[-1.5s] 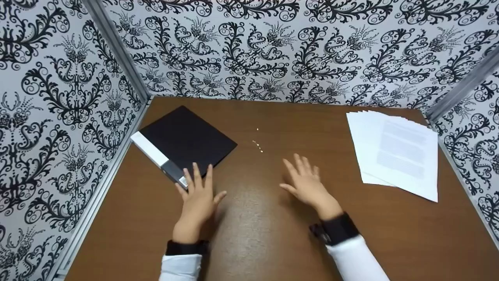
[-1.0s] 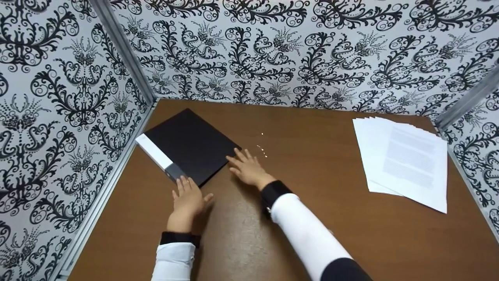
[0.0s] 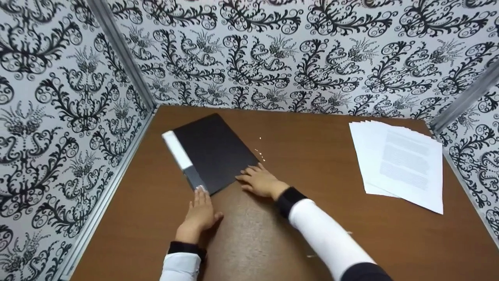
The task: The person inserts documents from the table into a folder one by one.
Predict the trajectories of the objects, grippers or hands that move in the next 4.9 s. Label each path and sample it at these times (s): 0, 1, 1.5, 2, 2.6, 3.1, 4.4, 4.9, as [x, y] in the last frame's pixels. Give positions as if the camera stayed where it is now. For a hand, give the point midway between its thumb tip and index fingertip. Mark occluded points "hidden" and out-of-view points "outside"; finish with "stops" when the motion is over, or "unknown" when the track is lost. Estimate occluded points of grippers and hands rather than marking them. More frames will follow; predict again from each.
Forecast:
black clip folder: [211, 153] [283, 173] [287, 178] [287, 179] [287, 180] [288, 180] [304, 180] [300, 181]
left hand: [215, 203] [261, 226] [263, 232] [275, 216] [279, 215] [281, 214] [288, 204] [277, 197]
right hand: [240, 184] [298, 226] [301, 233] [300, 233] [300, 236] [309, 223] [322, 213] [319, 210]

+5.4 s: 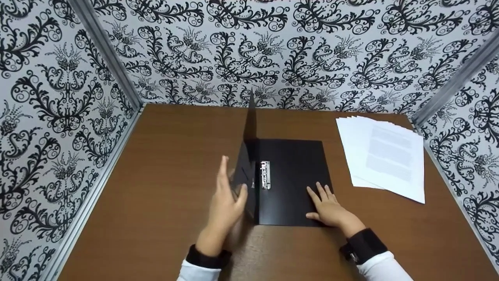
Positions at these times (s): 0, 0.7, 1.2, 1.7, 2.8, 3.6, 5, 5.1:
black clip folder: [277, 178] [264, 179] [257, 179] stops
left hand: [236, 174] [208, 168] [210, 178] [238, 192] [264, 188] [263, 190] stops

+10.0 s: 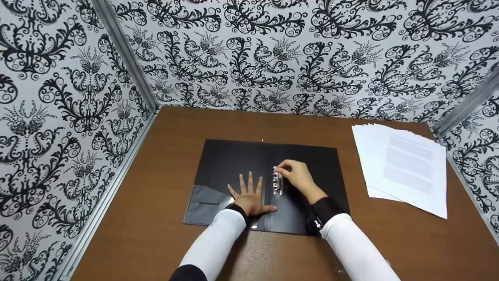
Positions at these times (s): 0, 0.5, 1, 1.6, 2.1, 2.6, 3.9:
right hand: [277, 172] [277, 164] [277, 160] [274, 157] [274, 158] [273, 160] [296, 155]

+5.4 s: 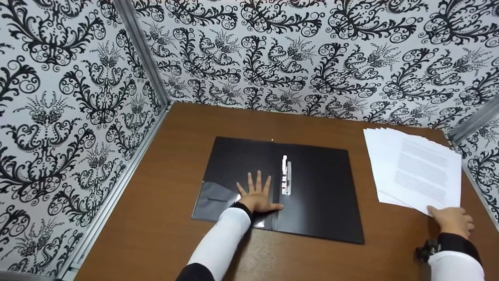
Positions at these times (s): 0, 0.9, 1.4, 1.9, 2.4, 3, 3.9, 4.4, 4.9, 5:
printed white paper sheet: [423, 173] [420, 175] [413, 176] [408, 175] [409, 173] [407, 172] [424, 149] [391, 155] [342, 173] [336, 175]
right hand: [447, 211] [441, 216] [435, 217] [434, 214] [435, 210] [430, 210] [432, 194] [406, 201] [367, 209] [362, 211]

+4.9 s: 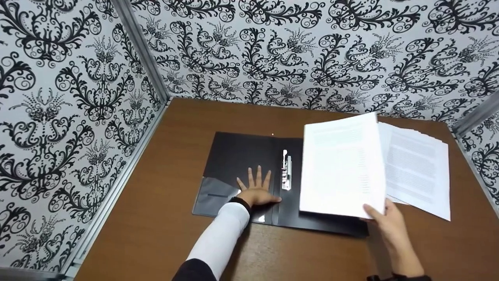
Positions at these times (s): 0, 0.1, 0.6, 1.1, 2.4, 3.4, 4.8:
printed white paper sheet: [342, 167] [337, 170] [325, 176] [322, 180] [322, 183] stops
right hand: [368, 203] [364, 206] [355, 208] [350, 211] [361, 215] [361, 213] [398, 198]

